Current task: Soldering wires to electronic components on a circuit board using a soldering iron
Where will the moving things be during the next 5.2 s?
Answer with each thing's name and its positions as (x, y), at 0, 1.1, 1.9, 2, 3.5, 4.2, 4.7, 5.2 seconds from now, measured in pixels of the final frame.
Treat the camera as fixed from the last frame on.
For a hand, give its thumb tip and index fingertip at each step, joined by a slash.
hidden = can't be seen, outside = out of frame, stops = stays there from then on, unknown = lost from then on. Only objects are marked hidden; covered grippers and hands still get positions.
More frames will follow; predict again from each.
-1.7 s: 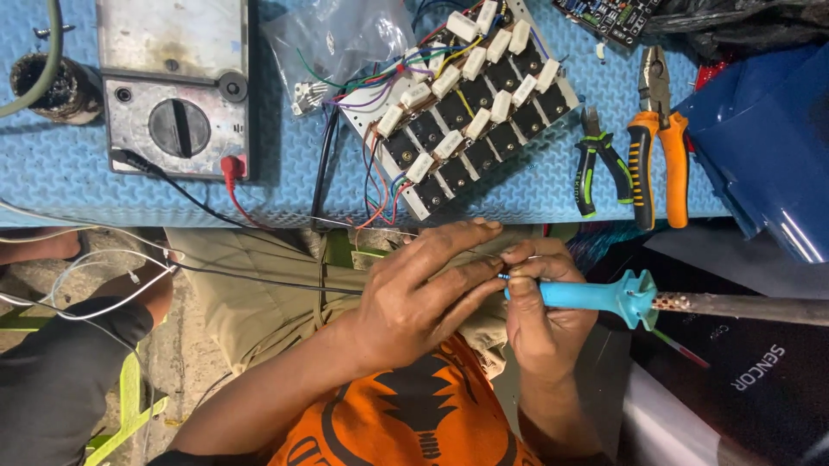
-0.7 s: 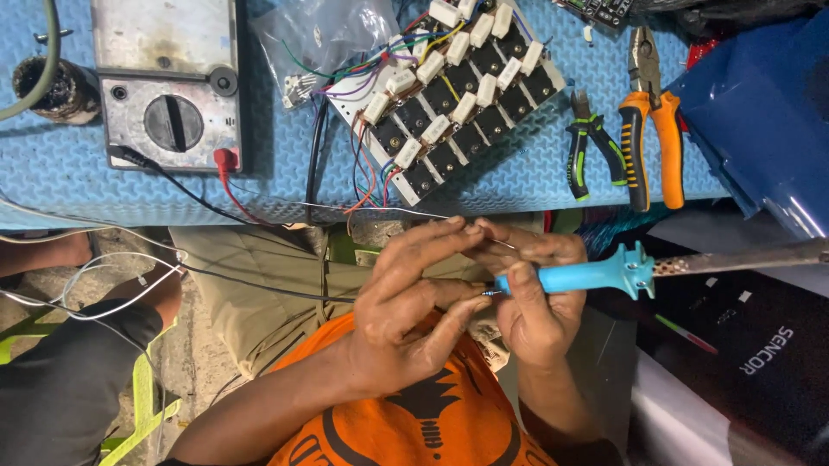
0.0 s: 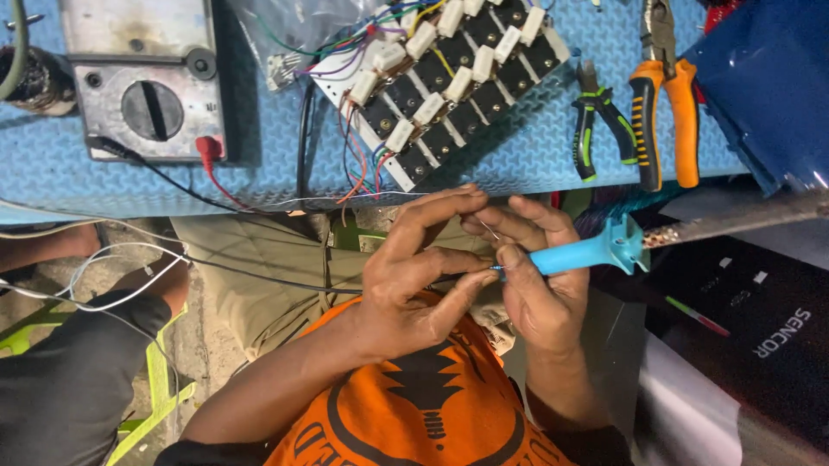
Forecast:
blue-handled soldering iron: (627, 245) (570, 247) (548, 235) (555, 238) (546, 262) (525, 268) stops
small blue resistor: (497, 268) (464, 237) (476, 269) (482, 278) (452, 232) (451, 226) stops
thin silver solder wire: (369, 195) (331, 196) (335, 203) (333, 203) (318, 207) (318, 198) stops
left hand: (485, 271)/(489, 262) (459, 245)/(452, 241) (467, 274)/(467, 271) (472, 285)/(472, 279) (447, 238)/(439, 242) (447, 232)/(440, 236) stops
right hand: (510, 252)/(515, 204) (541, 266)/(546, 247) (489, 226)/(493, 225) (493, 225)/(497, 224) (541, 282)/(570, 258) (526, 282)/(544, 271) stops

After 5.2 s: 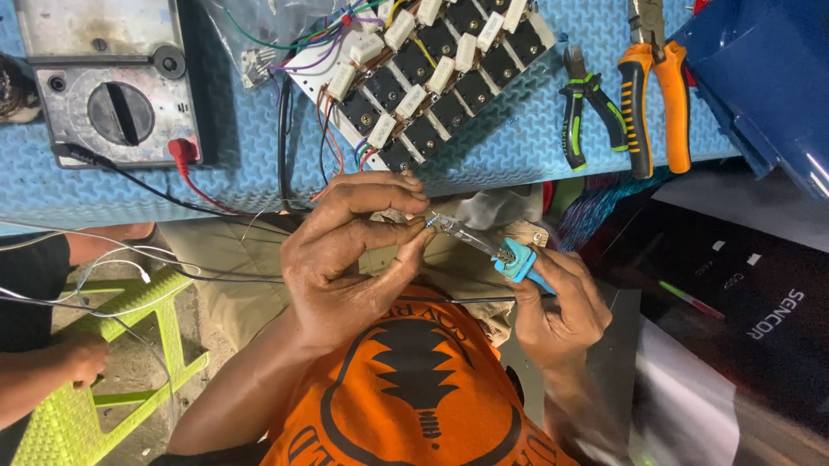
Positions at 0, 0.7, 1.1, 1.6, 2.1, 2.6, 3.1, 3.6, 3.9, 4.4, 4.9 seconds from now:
blue-handled soldering iron: (514, 260) (543, 253) (558, 240) (565, 226) (627, 201) (647, 185) (679, 153) (693, 164) (735, 177) (743, 205) (718, 194)
small blue resistor: (431, 221) (433, 230) (409, 244) (442, 340) (370, 257) (308, 185) (253, 121) (249, 134) (226, 128) (287, 86) hidden
thin silver solder wire: (291, 201) (294, 199) (272, 229) (224, 172) (178, 117) (133, 63) (82, 46) stops
left hand: (430, 232)/(420, 234) (428, 237)/(421, 238) (403, 255)/(400, 252) (430, 340)/(429, 340) (53, 333)/(91, 335) (252, 141)/(233, 143) (257, 119)/(239, 123) (247, 137)/(225, 142) (215, 140)/(212, 135) (281, 100)/(267, 98) (325, 80)/(315, 69)
right hand: (519, 277)/(537, 261) (540, 268)/(560, 251) (555, 267)/(569, 237) (562, 257)/(584, 228) (613, 239)/(635, 200) (627, 223)/(658, 188) (669, 234)/(672, 213) (684, 223)/(647, 220) (658, 285)/(733, 230) (731, 280)/(675, 225) (746, 272)/(685, 226)

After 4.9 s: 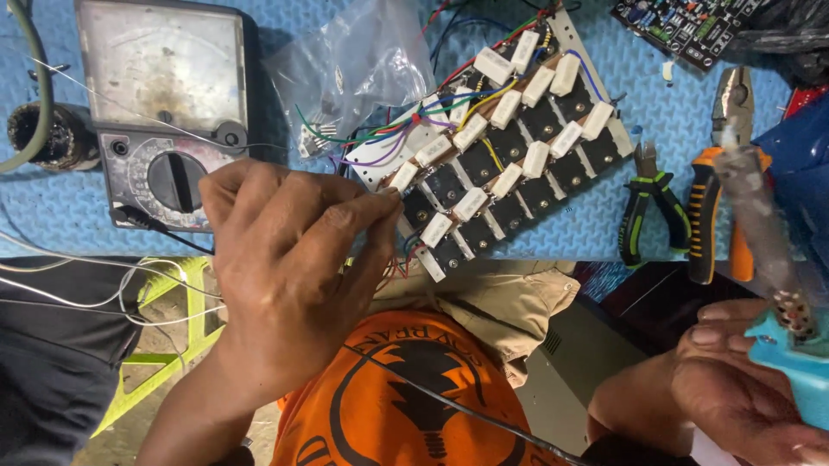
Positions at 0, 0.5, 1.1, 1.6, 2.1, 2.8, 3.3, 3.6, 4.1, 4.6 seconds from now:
blue-handled soldering iron: (795, 342) (749, 335) (706, 314) (683, 311) (677, 309) (537, 360) (506, 382) (497, 396) (499, 400) (521, 362)
small blue resistor: hidden hidden hidden hidden hidden (510, 423) (508, 453) (504, 464) outside (500, 429)
left hand: (397, 202)/(390, 200) (403, 204)/(405, 208) (406, 205)/(403, 202) (421, 198)/(420, 195) (438, 210)/(432, 206) outside/(502, 443) outside outside outside (491, 460)/(487, 455)
right hand: (818, 444)/(750, 361) (802, 437)/(793, 351) (779, 427)/(749, 371) (756, 426)/(725, 363) (733, 349)/(631, 326) (519, 407)/(583, 441) (508, 438)/outside (503, 457)/outside outside (503, 418)/(550, 437)

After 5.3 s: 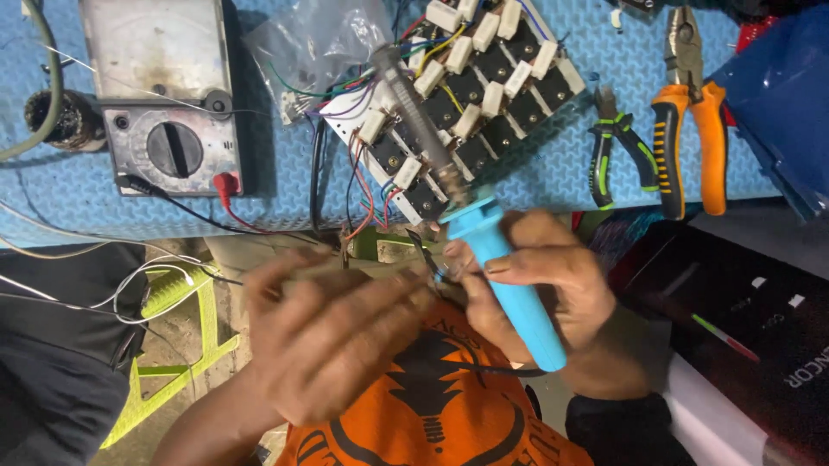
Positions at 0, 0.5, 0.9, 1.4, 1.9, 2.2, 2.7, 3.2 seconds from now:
blue-handled soldering iron: (471, 215) (647, 180) (608, 191) (588, 182) (577, 190) (574, 174) (576, 167) (552, 154)
small blue resistor: (439, 276) (383, 127) (389, 114) (391, 115) (400, 111) (403, 111) (395, 117) (393, 116)
left hand: (405, 321)/(418, 291) (367, 128)/(362, 141) (382, 117)/(375, 130) (389, 106)/(369, 130) (385, 106)/(389, 125) (381, 106)/(387, 124) (369, 110)/(386, 129) (378, 110)/(383, 134)
right hand: (469, 292)/(504, 267) (687, 242)/(657, 202) (679, 268)/(686, 235) (635, 213)/(682, 201) (655, 264)/(647, 220) (649, 233)/(642, 192) (651, 221)/(649, 183) (630, 196)/(619, 148)

